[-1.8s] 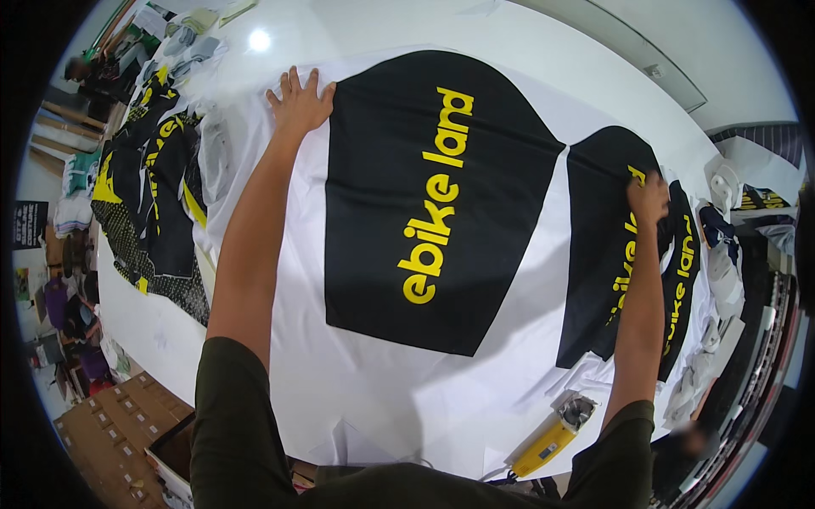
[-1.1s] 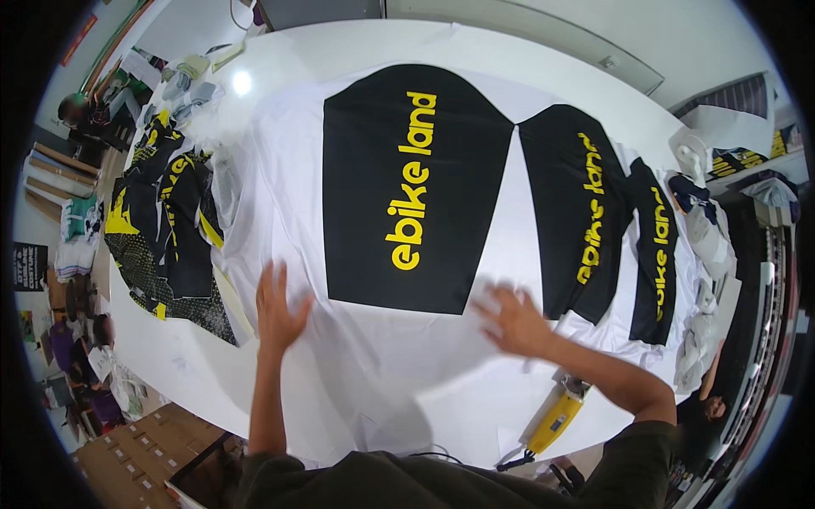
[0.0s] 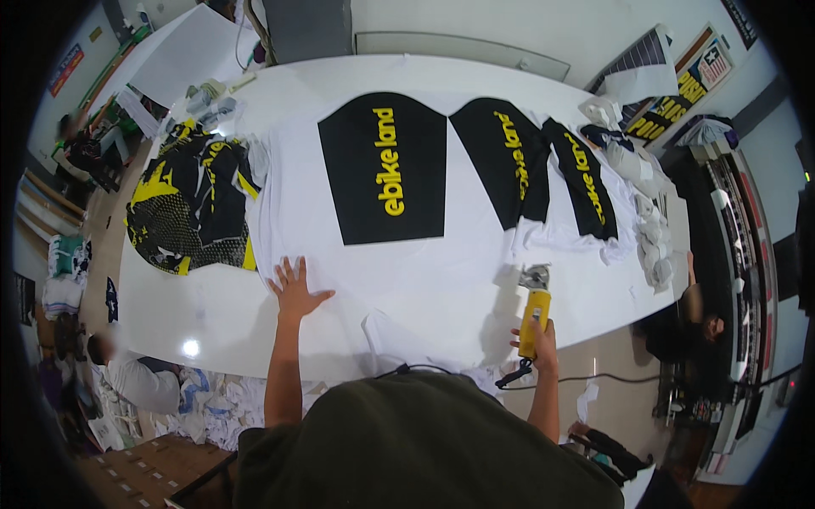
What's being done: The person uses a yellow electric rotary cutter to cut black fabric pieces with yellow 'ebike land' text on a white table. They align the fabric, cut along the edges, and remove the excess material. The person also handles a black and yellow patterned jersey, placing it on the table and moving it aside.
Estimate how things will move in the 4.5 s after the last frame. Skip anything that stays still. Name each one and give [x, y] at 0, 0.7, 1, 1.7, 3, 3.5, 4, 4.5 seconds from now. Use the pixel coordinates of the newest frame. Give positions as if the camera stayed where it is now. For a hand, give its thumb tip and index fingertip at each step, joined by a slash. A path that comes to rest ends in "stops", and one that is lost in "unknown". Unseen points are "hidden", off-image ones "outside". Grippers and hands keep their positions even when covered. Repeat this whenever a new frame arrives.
yellow electric rotary cutter: [535, 313] [456, 295] [458, 266] [458, 210] [458, 121] [460, 93] [535, 179] [480, 299]
single black 'ebike land' fabric panel: [388, 169] [388, 169] [388, 169] [388, 169] [388, 169] [388, 169] [367, 203] [347, 244]
white fabric sheet with two black 'ebike land' panels: [545, 176] [545, 176] [545, 176] [545, 176] [545, 176] [545, 176] [559, 195] [564, 196]
right hand: [533, 316]/[533, 319] [450, 321]/[473, 310] [453, 289]/[473, 280] [454, 233]/[473, 226] [454, 141]/[472, 136] [457, 108]/[473, 105] [532, 198]/[544, 190] [483, 325]/[499, 303]

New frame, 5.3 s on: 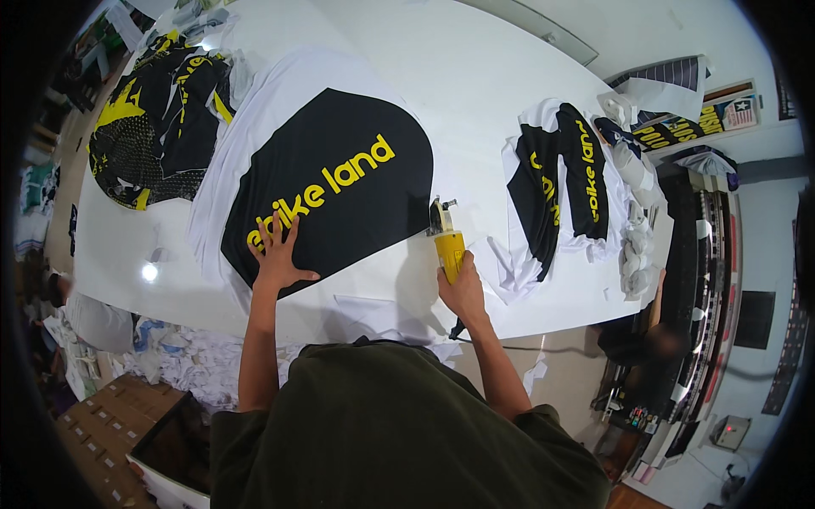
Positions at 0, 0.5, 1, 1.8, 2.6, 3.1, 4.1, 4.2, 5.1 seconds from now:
yellow electric rotary cutter: [448, 246] [453, 200] [454, 165] [437, 122] [398, 93] [371, 85] [480, 77] [508, 93] [542, 178]
single black 'ebike land' fabric panel: [329, 188] [329, 189] [328, 186] [329, 187] [327, 189] [326, 209] [326, 244] [331, 227] [320, 136]
right hand: [442, 271]/[462, 255] [444, 224]/[466, 215] [452, 189]/[470, 177] [447, 145]/[455, 123] [415, 111]/[412, 88] [389, 103]/[386, 80] [478, 85]/[485, 89] [506, 102]/[511, 103] [539, 191]/[543, 186]

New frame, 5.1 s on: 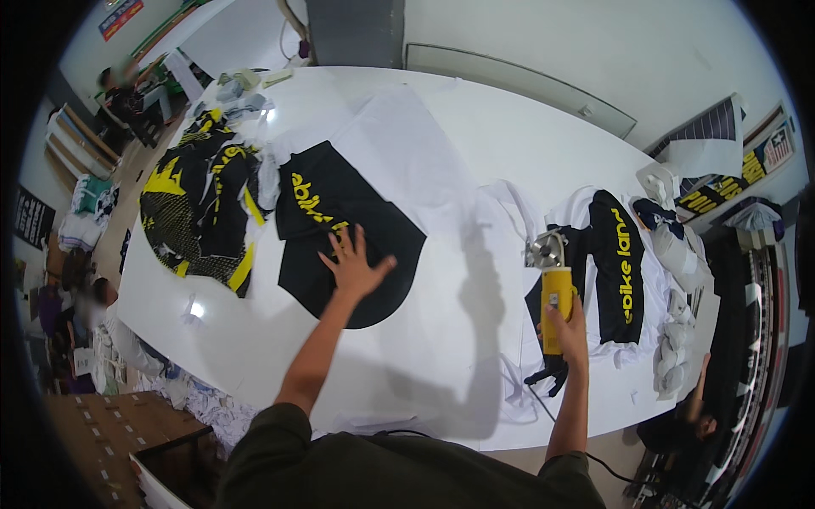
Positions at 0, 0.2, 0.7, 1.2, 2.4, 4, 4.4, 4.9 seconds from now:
yellow electric rotary cutter: [555, 291] [516, 307] [470, 309] [474, 387] [436, 391] [377, 251] [355, 199] [390, 172]
single black 'ebike land' fabric panel: [344, 237] [331, 252] [311, 307] hidden [316, 323] [319, 313] [320, 308] [317, 330]
white fabric offcut: [407, 153] [388, 161] [387, 233] [407, 255] [407, 255] [407, 255] [407, 255] [426, 276]
left hand: [392, 261]/[355, 227] [391, 314]/[348, 274] [364, 386]/[322, 339] unknown
right hand: [550, 308]/[557, 298] [511, 327]/[524, 313] [464, 334]/[485, 320] [467, 410]/[492, 392] [435, 414]/[456, 392] [379, 276]/[397, 260] [356, 221]/[375, 204] [385, 188]/[404, 176]

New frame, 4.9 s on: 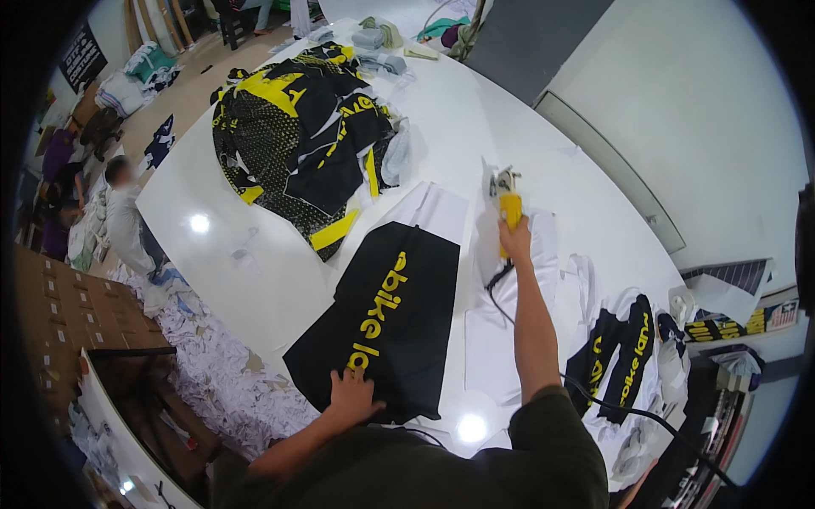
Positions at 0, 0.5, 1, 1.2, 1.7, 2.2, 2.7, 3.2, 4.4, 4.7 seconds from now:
yellow electric rotary cutter: [509, 206] [522, 437] [563, 438] [565, 439] [546, 433] [545, 425] [546, 407] [555, 366] [535, 395] [484, 475]
single black 'ebike land' fabric panel: [382, 321] [406, 310] [469, 311] [439, 279] [421, 281] [422, 281] [422, 281] hidden [423, 278] [419, 290]
white fabric offcut: [503, 312] [536, 440] [536, 440] [536, 440] [536, 440] [536, 440] [536, 440] [536, 440] [536, 440] hidden
left hand: [379, 410]/[370, 380] [485, 278]/[484, 245] [506, 299]/[505, 259] [463, 251]/[450, 209] [383, 331]/[405, 270] unknown
right hand: [501, 219]/[518, 215] [502, 439]/[513, 433] [517, 442]/[529, 436] [511, 440]/[526, 433] [490, 425]/[513, 417] [493, 407]/[516, 400] [499, 387]/[520, 382] [513, 346]/[530, 346] [517, 383]/[533, 377] [469, 465]/[491, 462]

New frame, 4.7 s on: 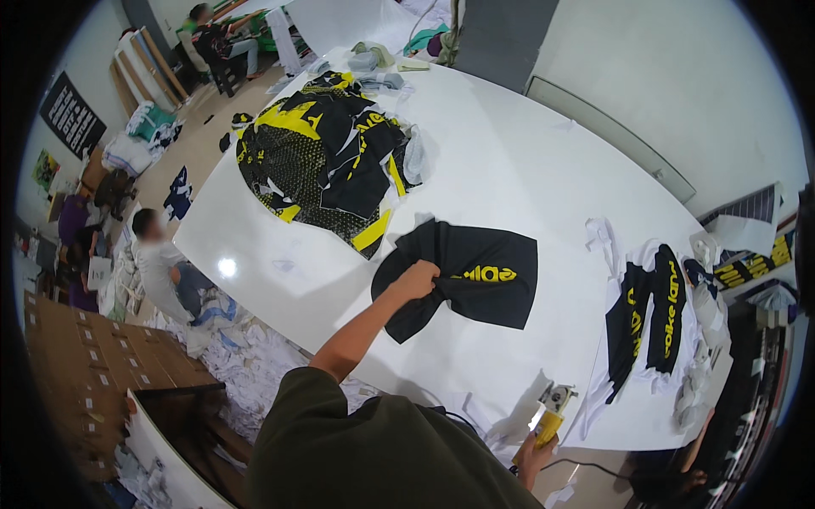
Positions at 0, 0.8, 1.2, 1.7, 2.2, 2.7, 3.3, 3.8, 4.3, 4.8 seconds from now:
yellow electric rotary cutter: [549, 422] [614, 447] [650, 430] [659, 408] [662, 395] [683, 393] stops
single black 'ebike land' fabric panel: [458, 274] [377, 175] stops
white fabric sheet with two black 'ebike land' panels: [648, 318] [650, 324] [624, 309] [572, 266] [561, 267] [565, 276] [537, 271] [635, 185] [591, 229] [572, 247]
left hand: [432, 292]/[436, 276] [598, 361]/[611, 335] [532, 266]/[539, 222] [492, 293]/[489, 259] [429, 298]/[432, 280] [414, 290]/[409, 282] [431, 135]/[427, 118] [391, 98]/[409, 74] [396, 232]/[419, 215] [426, 296]/[413, 251]
right hand: [532, 435]/[553, 429] [568, 457]/[575, 458] [604, 444]/[606, 447] [623, 418]/[618, 422] [651, 394]/[643, 403] [573, 387]/[583, 374] [681, 272]/[684, 260] [742, 319]/[749, 302] [654, 342]/[654, 329] [605, 353]/[614, 338]

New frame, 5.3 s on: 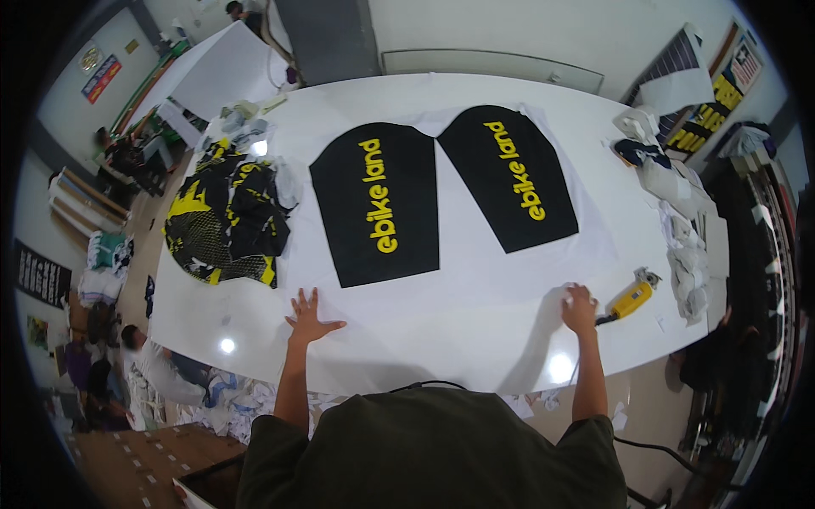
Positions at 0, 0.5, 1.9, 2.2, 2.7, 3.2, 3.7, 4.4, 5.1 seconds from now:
yellow electric rotary cutter: [632, 298] [634, 300] [389, 366] [367, 339] [355, 280] [348, 235] [360, 186] [376, 153] [387, 128]
right hand: [566, 304]/[570, 288] [624, 288]/[620, 294] [462, 391]/[486, 374] [451, 370]/[478, 352] [453, 321]/[475, 304] [450, 284]/[471, 268] [449, 235]/[468, 219] [447, 189]/[464, 177] [443, 162]/[463, 151]

